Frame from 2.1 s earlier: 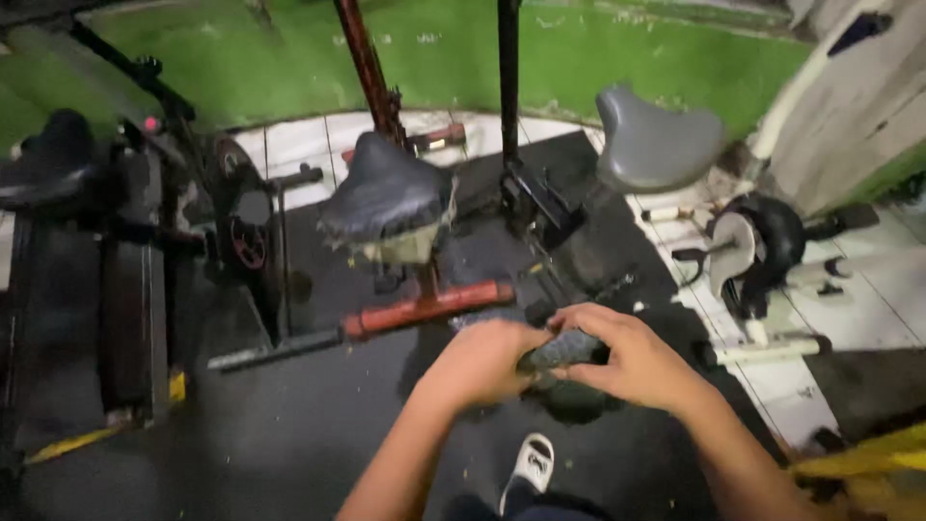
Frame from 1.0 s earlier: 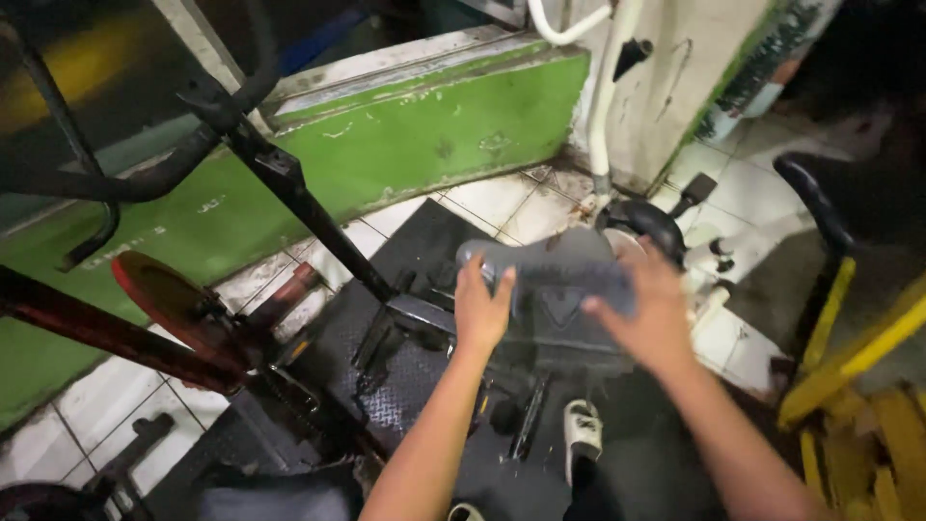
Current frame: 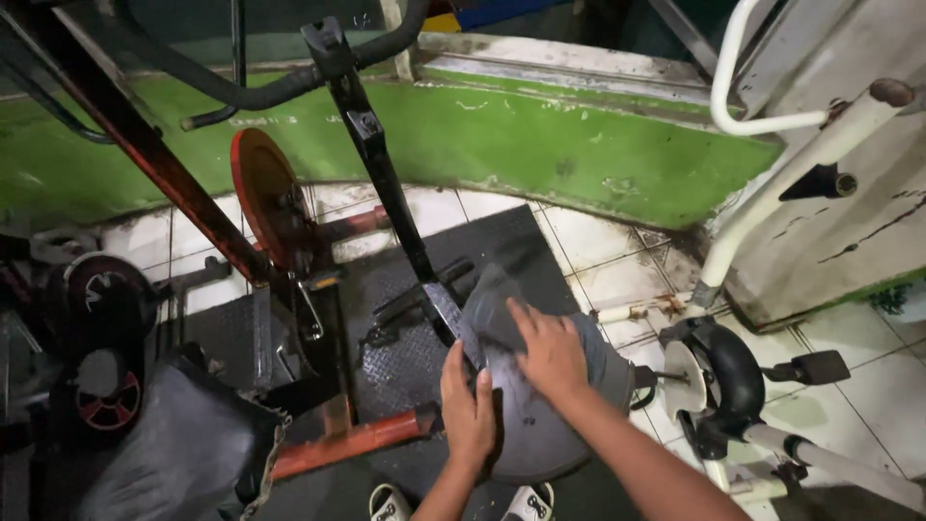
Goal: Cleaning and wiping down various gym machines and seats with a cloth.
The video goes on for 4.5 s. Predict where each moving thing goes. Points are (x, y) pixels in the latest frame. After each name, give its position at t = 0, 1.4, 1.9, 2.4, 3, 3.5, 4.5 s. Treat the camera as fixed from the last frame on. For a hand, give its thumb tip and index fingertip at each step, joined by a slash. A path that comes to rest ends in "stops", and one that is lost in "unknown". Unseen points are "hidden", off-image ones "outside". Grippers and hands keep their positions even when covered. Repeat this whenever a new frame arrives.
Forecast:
gray cleaning cloth: (557, 344) (568, 434) outside outside outside outside outside
left hand: (484, 372)/(457, 343) (500, 376)/(525, 371) (623, 517)/(634, 496) outside outside (829, 478)/(905, 450) (832, 476)/(910, 452)
right hand: (518, 359)/(515, 302) (581, 473)/(555, 456) outside outside outside outside outside

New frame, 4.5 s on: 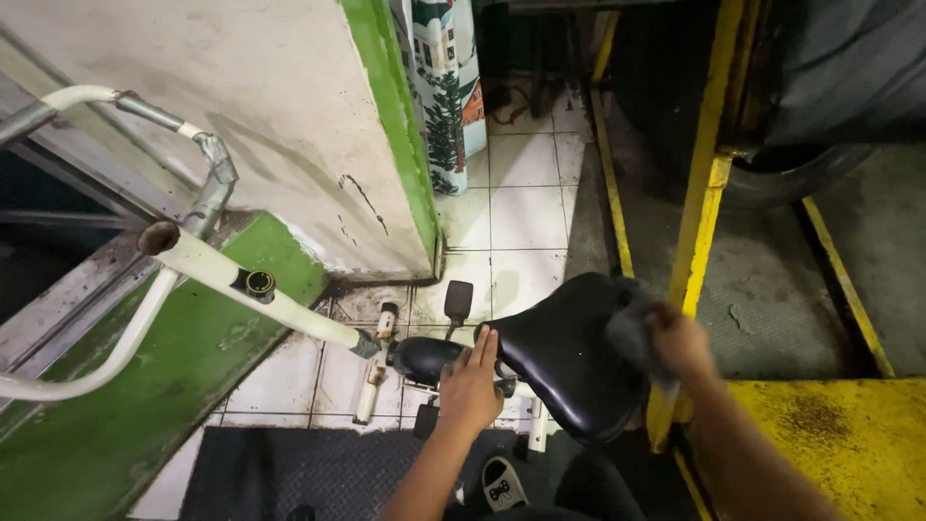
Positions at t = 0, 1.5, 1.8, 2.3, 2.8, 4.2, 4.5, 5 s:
gray cleaning cloth: (641, 330) (583, 288) (590, 285) (602, 295) (542, 255) outside outside outside
left hand: (493, 391)/(489, 330) (554, 356)/(524, 376) (553, 350)/(520, 370) (544, 341)/(519, 371) (489, 304)/(470, 338) outside outside outside
right hand: (650, 317)/(651, 309) (568, 269)/(568, 276) (580, 263)/(578, 267) (595, 268)/(583, 280) (540, 233)/(537, 242) outside outside outside

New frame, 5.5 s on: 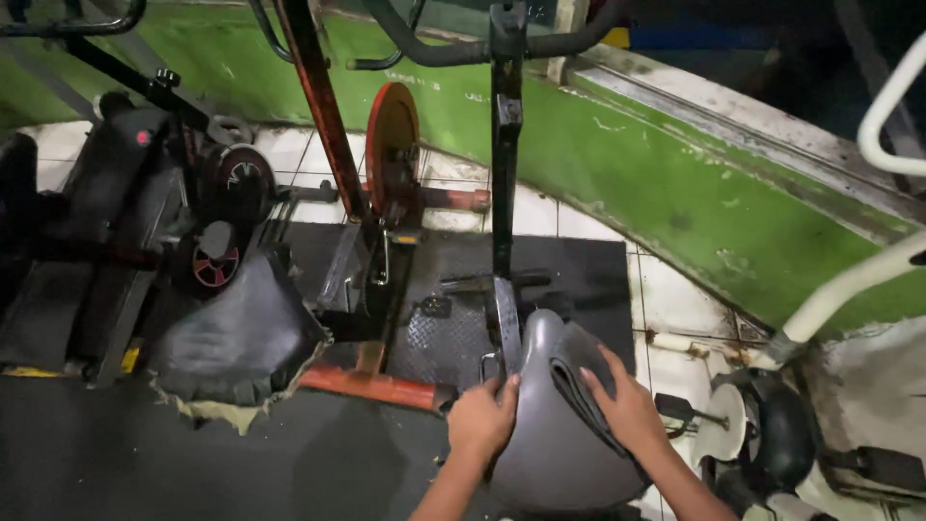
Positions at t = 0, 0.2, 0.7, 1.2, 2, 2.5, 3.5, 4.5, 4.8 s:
gray cleaning cloth: (587, 379) (585, 372) (594, 371) (557, 430) (560, 368) outside (496, 411) (539, 372) (579, 313)
left hand: (514, 378)/(499, 389) (512, 377)/(498, 384) (514, 369)/(496, 376) (476, 392)/(467, 391) (479, 395)/(472, 401) (478, 392)/(470, 398) (428, 413)/(431, 412) (521, 357)/(537, 293) (519, 229)/(510, 198)
right hand: (586, 374)/(603, 345) (582, 361)/(594, 345) (611, 365)/(621, 336) (540, 482)/(536, 398) (558, 375)/(565, 331) (599, 512)/(580, 457) (488, 368)/(498, 367) (560, 367)/(581, 346) (591, 296)/(643, 254)

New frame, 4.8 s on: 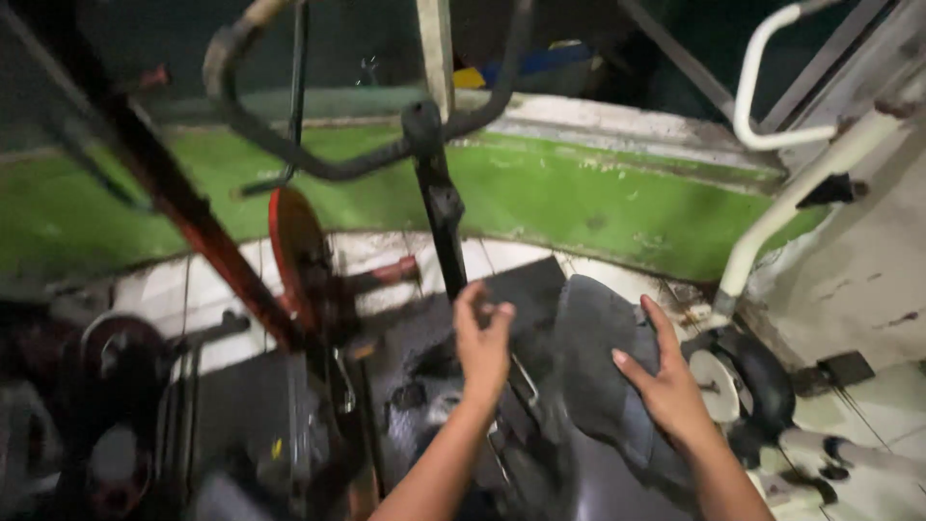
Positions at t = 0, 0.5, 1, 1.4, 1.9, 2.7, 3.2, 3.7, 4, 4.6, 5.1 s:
gray cleaning cloth: (615, 376) (487, 207) (498, 212) (516, 207) (566, 185) (694, 338) outside (672, 476) (663, 460) (655, 440) (638, 415)
left hand: (518, 313)/(492, 285) (448, 205)/(442, 192) (480, 216)/(474, 210) (495, 198)/(491, 191) (549, 175)/(545, 169) (657, 317)/(653, 270) (694, 482)/(689, 429) (632, 513)/(605, 459) (583, 457)/(563, 435) (590, 450)/(562, 426) (571, 414)/(534, 416)
right hand: (618, 355)/(645, 299) (458, 256)/(487, 193) (466, 249)/(483, 212) (485, 239)/(502, 205) (532, 207)/(553, 184) (695, 359)/(714, 343) outside/(795, 496) (670, 464)/(719, 428) (669, 442)/(708, 414) (670, 414)/(708, 397) (661, 409)/(674, 386)

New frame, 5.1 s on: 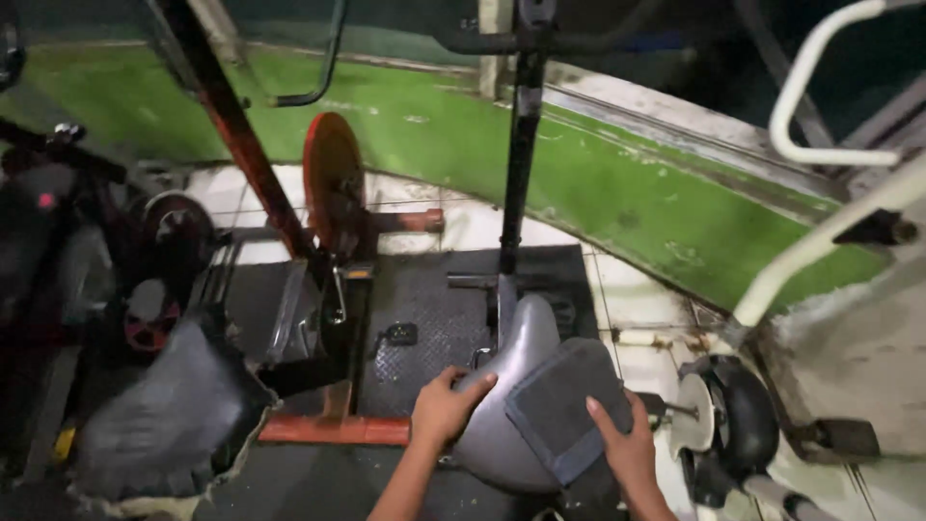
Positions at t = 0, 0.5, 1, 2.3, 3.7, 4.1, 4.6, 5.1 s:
gray cleaning cloth: (570, 410) (589, 402) (571, 373) outside outside outside outside hidden
left hand: (490, 380)/(463, 375) (505, 377)/(477, 375) (393, 406)/(389, 396) outside outside outside outside unknown
right hand: (591, 409)/(618, 395) (616, 384)/(631, 373) (587, 377)/(614, 355) outside outside outside outside unknown

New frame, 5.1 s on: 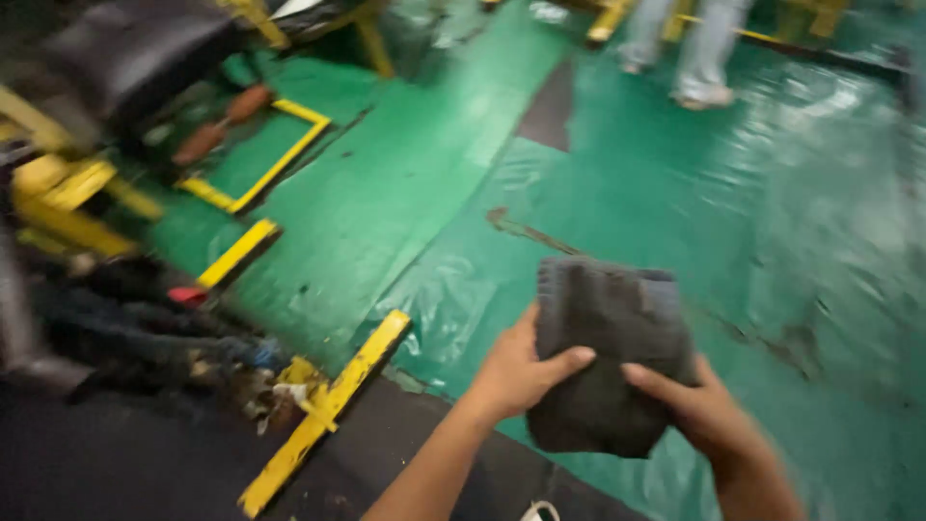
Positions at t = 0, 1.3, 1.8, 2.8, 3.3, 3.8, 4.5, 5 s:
gray cleaning cloth: (608, 356) (367, 80) (350, 63) (342, 66) (348, 62) (338, 61) (384, 110) (361, 63)
left hand: (588, 352)/(565, 301) (385, 36)/(374, 36) (340, 55)/(307, 56) (352, 73)/(325, 50) (358, 62)/(327, 38) (352, 71)/(300, 39) (362, 63)/(327, 45) (374, 75)/(359, 57)
right hand: (638, 372)/(631, 341) (387, 76)/(372, 70) (359, 77)/(349, 72) (352, 86)/(340, 79) (354, 81)/(351, 80) (356, 75)/(333, 41) (413, 117)/(400, 92) (393, 80)/(382, 60)

